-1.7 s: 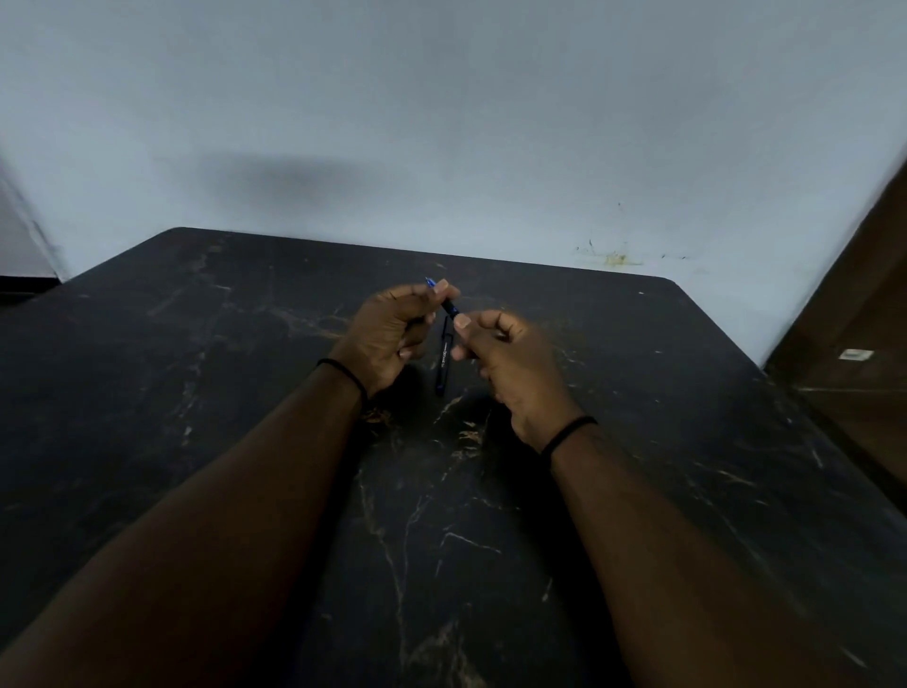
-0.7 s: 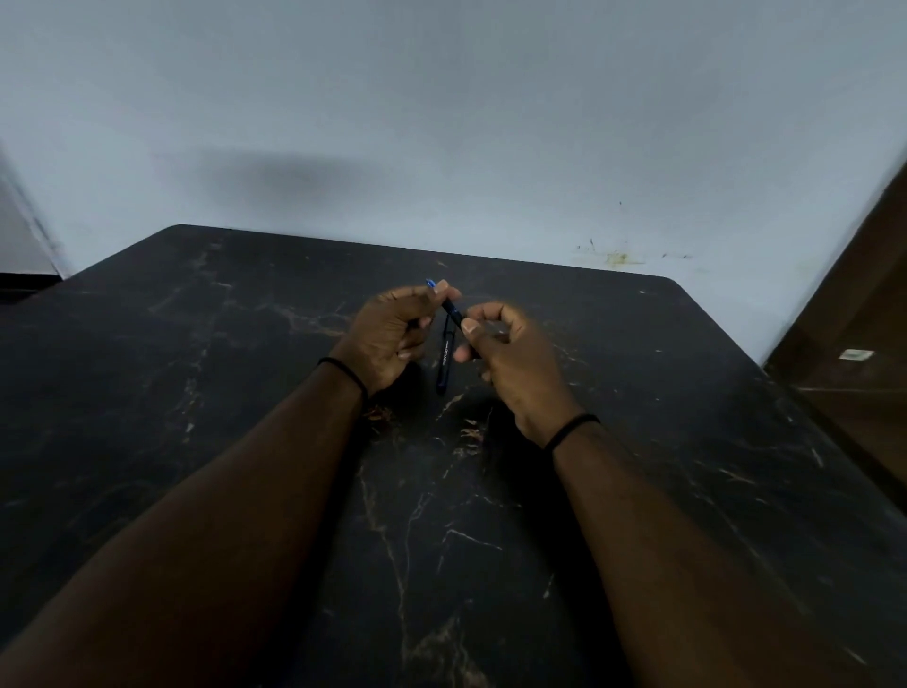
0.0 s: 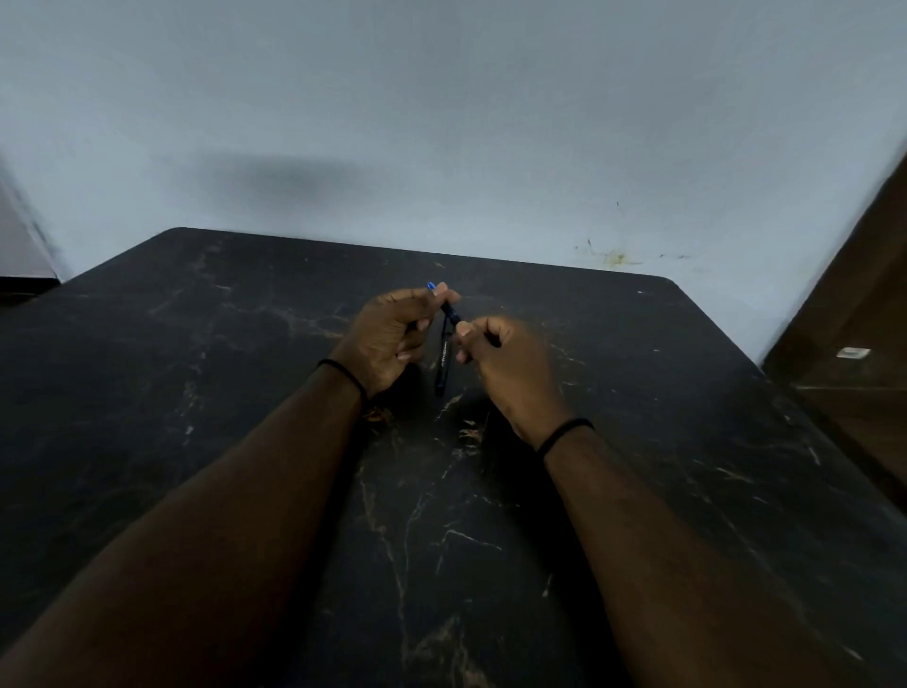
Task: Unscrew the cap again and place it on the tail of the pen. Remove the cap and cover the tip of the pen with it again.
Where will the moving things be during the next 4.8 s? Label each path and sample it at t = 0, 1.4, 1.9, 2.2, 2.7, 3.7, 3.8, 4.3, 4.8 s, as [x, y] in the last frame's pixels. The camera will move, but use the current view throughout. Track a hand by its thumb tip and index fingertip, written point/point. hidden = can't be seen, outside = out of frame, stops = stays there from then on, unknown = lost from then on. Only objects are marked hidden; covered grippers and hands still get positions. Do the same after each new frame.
black pen barrel: [469, 331] [506, 315] [506, 328] [504, 326] [482, 307] stops
blue-tipped pen grip section: [439, 295] [415, 279] [485, 307] [498, 314] [472, 298] stops
blue ink refill: hidden [499, 291] [537, 272] [560, 254] [562, 324] hidden hidden hidden hidden
left hand: [440, 293]/[455, 302] [412, 261]/[426, 282] [487, 310]/[497, 321] [501, 323]/[509, 334] [473, 305]/[486, 316] stops
right hand: [463, 322]/[457, 348] [495, 297]/[491, 308] [528, 278]/[530, 280] [555, 264]/[555, 264] [561, 312]/[561, 338] [555, 343]/[551, 369] [556, 344]/[550, 370] [561, 341]/[555, 360] [563, 345]/[557, 360]

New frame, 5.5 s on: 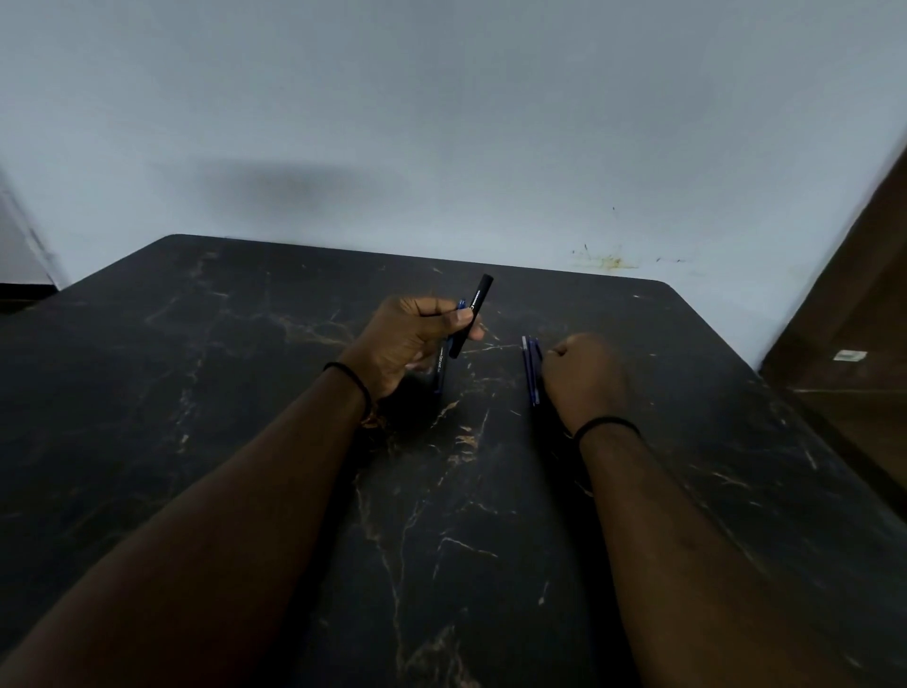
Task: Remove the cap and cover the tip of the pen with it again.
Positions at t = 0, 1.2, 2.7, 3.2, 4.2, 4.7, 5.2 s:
black pen barrel: [471, 316] [470, 316] [460, 311] [457, 309] [483, 328] [497, 327] [474, 340]
blue-tipped pen grip section: [461, 306] [460, 306] [450, 301] [447, 301] [470, 324] [447, 296] [415, 288]
blue ink refill: [530, 370] [529, 369] [514, 277] [510, 292] [542, 273] [520, 280] [446, 320]
left hand: [464, 311]/[474, 326] [462, 311]/[473, 325] [458, 306]/[466, 318] [457, 301]/[461, 316] [472, 335]/[477, 333] [448, 291]/[464, 302] [403, 270]/[424, 285]
right hand: [557, 355]/[552, 377] [537, 347]/[537, 349] [509, 292]/[526, 266] [512, 295]/[510, 279] [527, 282]/[519, 310] [507, 287]/[502, 298] [458, 327]/[454, 337]

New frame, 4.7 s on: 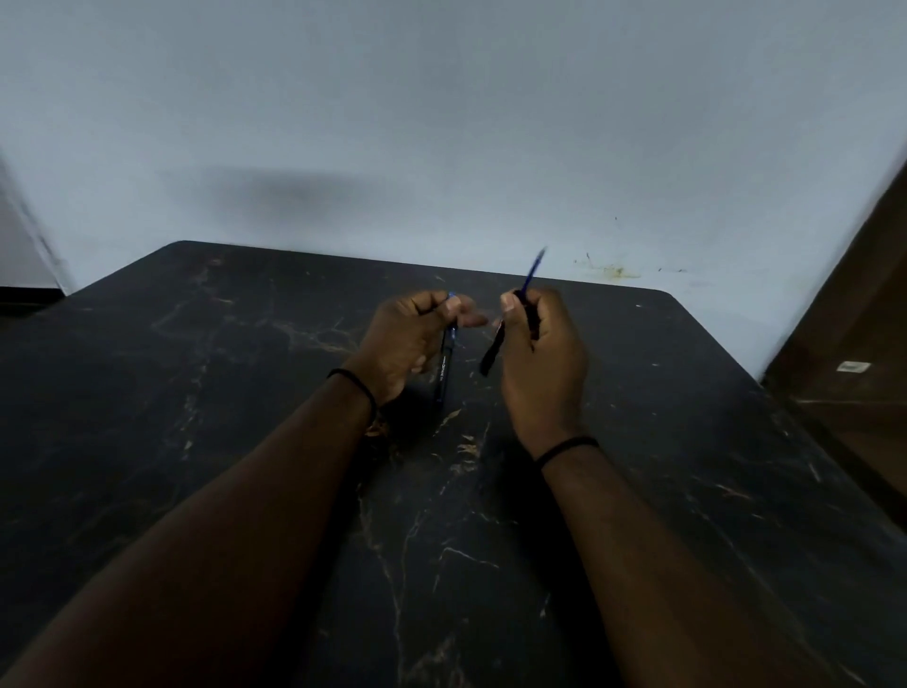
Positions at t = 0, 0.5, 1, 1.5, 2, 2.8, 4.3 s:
black pen barrel: [500, 336] [477, 349] stops
blue-tipped pen grip section: [451, 305] [418, 297] [431, 296] [425, 300] [443, 306] stops
blue ink refill: [523, 291] [450, 330] [458, 329] [450, 327] hidden hidden hidden
left hand: [452, 300]/[467, 311] [407, 279]/[427, 294] [425, 282]/[440, 301] [425, 285]/[433, 304] [446, 297]/[451, 313] [453, 300]/[452, 325] [451, 303]/[454, 323]
right hand: [511, 297]/[505, 308] [461, 336]/[457, 346] [465, 332]/[461, 339] [461, 348]/[468, 343] [460, 342]/[473, 341] stops

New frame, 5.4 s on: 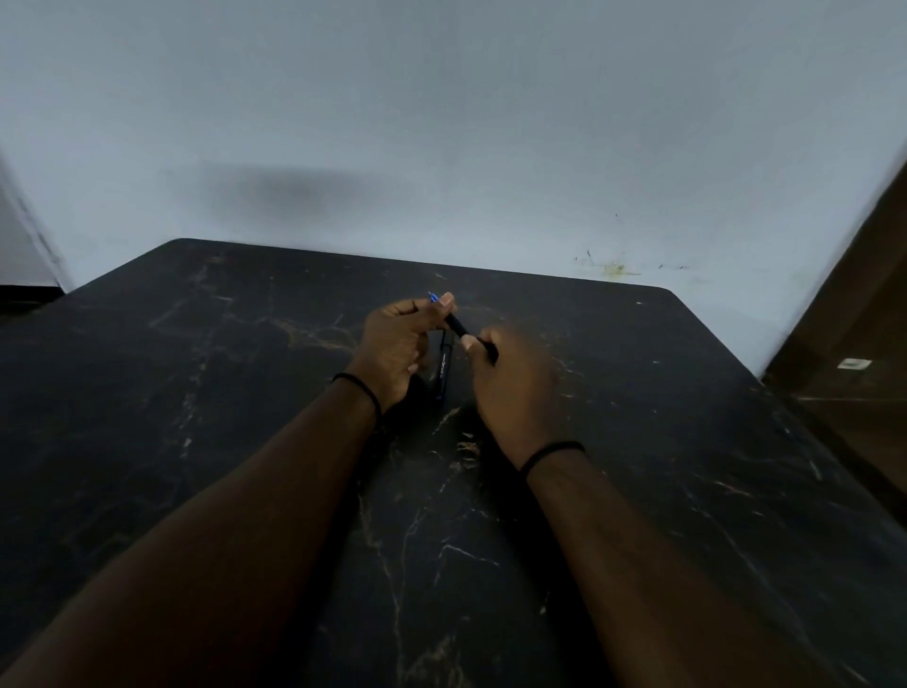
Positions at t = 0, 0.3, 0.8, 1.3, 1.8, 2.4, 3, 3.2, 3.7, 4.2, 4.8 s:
black pen barrel: [475, 342] [473, 344] [474, 344] [468, 347] [461, 347] [471, 329] [458, 339] [449, 352] [448, 353] [455, 349] [444, 355]
blue-tipped pen grip section: [442, 308] [443, 308] [439, 308] [434, 307] [433, 303] [447, 283] [426, 299] [415, 319] hidden hidden hidden
black pen cap: hidden hidden hidden hidden hidden hidden [386, 304] [381, 299] [406, 304] [427, 314] [438, 312]
left hand: [446, 301]/[452, 318] [447, 301]/[453, 315] [442, 304]/[452, 308] [436, 303]/[446, 310] [432, 298]/[442, 306] [384, 325]/[340, 322] [368, 284]/[386, 298] [361, 286]/[384, 294] [388, 288]/[412, 297] [412, 293]/[427, 300] [428, 287]/[444, 295]
right hand: [472, 336]/[482, 364] [466, 356]/[481, 349] [460, 346]/[475, 336] [459, 346]/[459, 367] [461, 341]/[447, 357] [472, 325]/[464, 342] [456, 334]/[452, 355] [448, 345]/[446, 368] [448, 345]/[447, 370] [452, 341]/[453, 360] [441, 355]/[450, 375]

